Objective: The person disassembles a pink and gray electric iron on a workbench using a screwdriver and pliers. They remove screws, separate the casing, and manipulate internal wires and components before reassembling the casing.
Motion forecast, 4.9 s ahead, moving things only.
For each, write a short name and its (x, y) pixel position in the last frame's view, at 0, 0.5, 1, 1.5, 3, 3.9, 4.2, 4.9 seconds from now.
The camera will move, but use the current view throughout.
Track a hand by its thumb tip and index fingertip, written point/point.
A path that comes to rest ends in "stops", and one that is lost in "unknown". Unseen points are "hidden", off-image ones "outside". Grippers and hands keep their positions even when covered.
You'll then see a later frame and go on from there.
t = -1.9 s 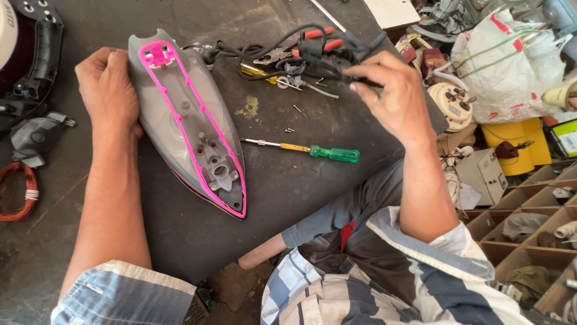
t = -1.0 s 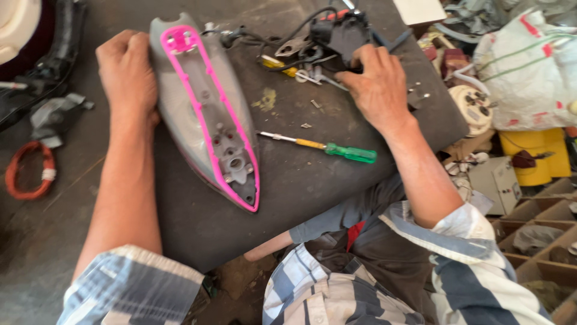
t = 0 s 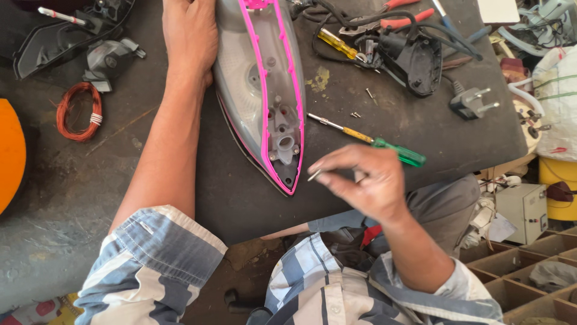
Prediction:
small silver screw: (314, 176) (290, 180) (289, 182) (290, 182) hidden hidden hidden (293, 182)
left hand: outside/(205, 4) outside/(213, 14) (215, 4)/(218, 20) (218, 8)/(219, 25) (217, 11)/(218, 29) (209, 1)/(212, 16) outside/(213, 18) (223, 13)/(222, 28)
right hand: (328, 172)/(330, 161) (296, 185)/(297, 177) (298, 189)/(294, 182) (301, 186)/(296, 178) (301, 191)/(290, 183) (300, 192)/(291, 179) (289, 192)/(294, 181) (310, 185)/(310, 165)

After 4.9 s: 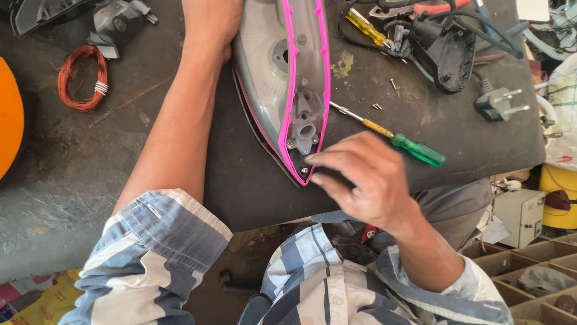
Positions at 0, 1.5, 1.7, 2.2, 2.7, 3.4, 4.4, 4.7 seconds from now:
pink and gray electric iron: (285, 71) (290, 61) stops
green-handled screwdriver: (393, 136) (448, 153) (442, 154) (425, 181) (423, 156) (422, 162) (419, 154) (413, 154)
right hand: (321, 175)/(325, 154) (463, 169)/(523, 132) (460, 171)/(534, 123) (426, 198)/(483, 147) (393, 169)/(437, 84) (385, 189)/(409, 114) (394, 181)/(417, 103) (396, 167)/(422, 91)

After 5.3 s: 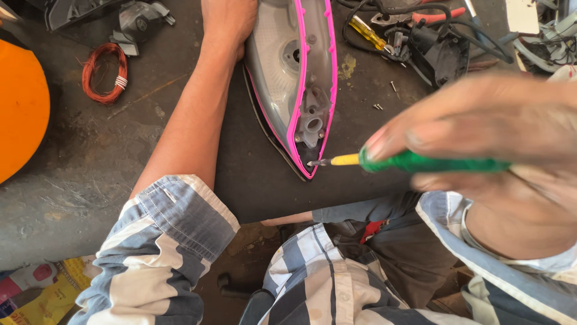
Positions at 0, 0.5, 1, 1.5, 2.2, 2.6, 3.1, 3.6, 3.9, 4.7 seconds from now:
green-handled screwdriver: (408, 161) (408, 138) (406, 135) (410, 158) (411, 136) (411, 135) (413, 153) (409, 137) (414, 151) (413, 148)
right hand: (434, 148)/(406, 117) (400, 154)/(421, 78) (394, 159)/(418, 87) (391, 177)/(392, 113) (385, 172)/(400, 104) (394, 160)/(410, 94) (405, 165)/(400, 116) (396, 160)/(397, 85) (395, 169)/(404, 89) (381, 183)/(380, 118)

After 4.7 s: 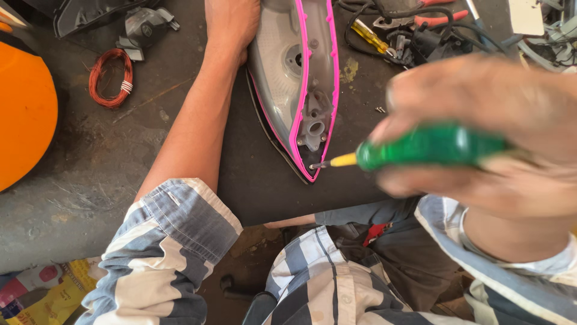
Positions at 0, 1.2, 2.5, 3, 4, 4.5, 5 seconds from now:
green-handled screwdriver: (408, 150) (404, 142) (401, 148) (395, 145) (399, 157) (405, 165) (405, 142)
right hand: (378, 184)/(375, 120) (399, 146)/(391, 97) (394, 180)/(400, 122) (383, 153)/(402, 85) (380, 196)/(379, 139) (392, 178)/(383, 133) (383, 175)/(399, 99)

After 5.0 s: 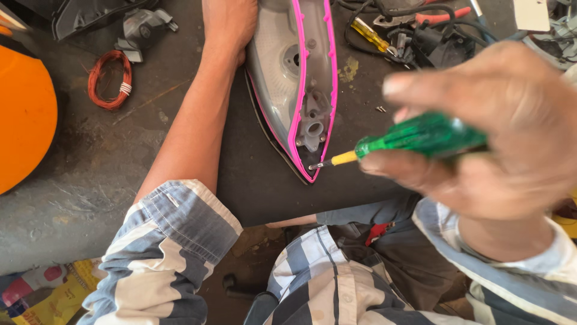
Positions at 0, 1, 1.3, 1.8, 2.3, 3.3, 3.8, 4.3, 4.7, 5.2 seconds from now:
green-handled screwdriver: (399, 142) (392, 142) (399, 153) (397, 144) (400, 145) (405, 173) (399, 142) (391, 152) (394, 151) (386, 154)
right hand: (378, 175)/(393, 98) (384, 172)/(403, 98) (390, 173)/(404, 104) (414, 148)/(417, 78) (401, 181)/(393, 129) (394, 187)/(384, 134) (401, 158)/(385, 107) (390, 166)/(391, 99) (388, 167)/(404, 111) (380, 173)/(384, 112)

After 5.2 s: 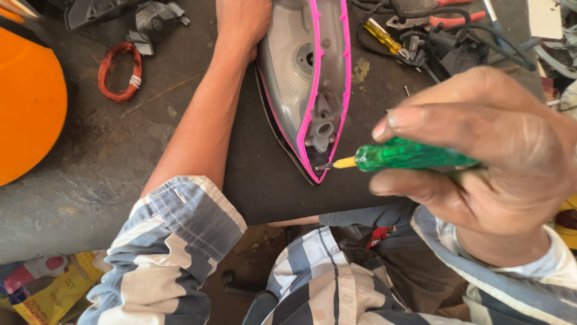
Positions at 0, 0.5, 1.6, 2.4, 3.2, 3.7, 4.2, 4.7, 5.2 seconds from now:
green-handled screwdriver: (398, 156) (399, 155) (396, 189) (409, 170) (413, 171) (398, 162) (434, 171) (444, 159) (485, 158)
left hand: outside/(260, 9) outside/(263, 14) outside/(264, 6) outside/(264, 9) outside/(263, 9) (265, 3)/(259, 15) outside/(259, 11) stops
right hand: (389, 176)/(399, 114) (403, 177)/(399, 123) (415, 197)/(406, 164) (397, 211)/(402, 157) (440, 196)/(421, 153) (534, 186)/(437, 190) (476, 189)/(418, 199) (517, 227)/(479, 234) (503, 223)/(466, 220)

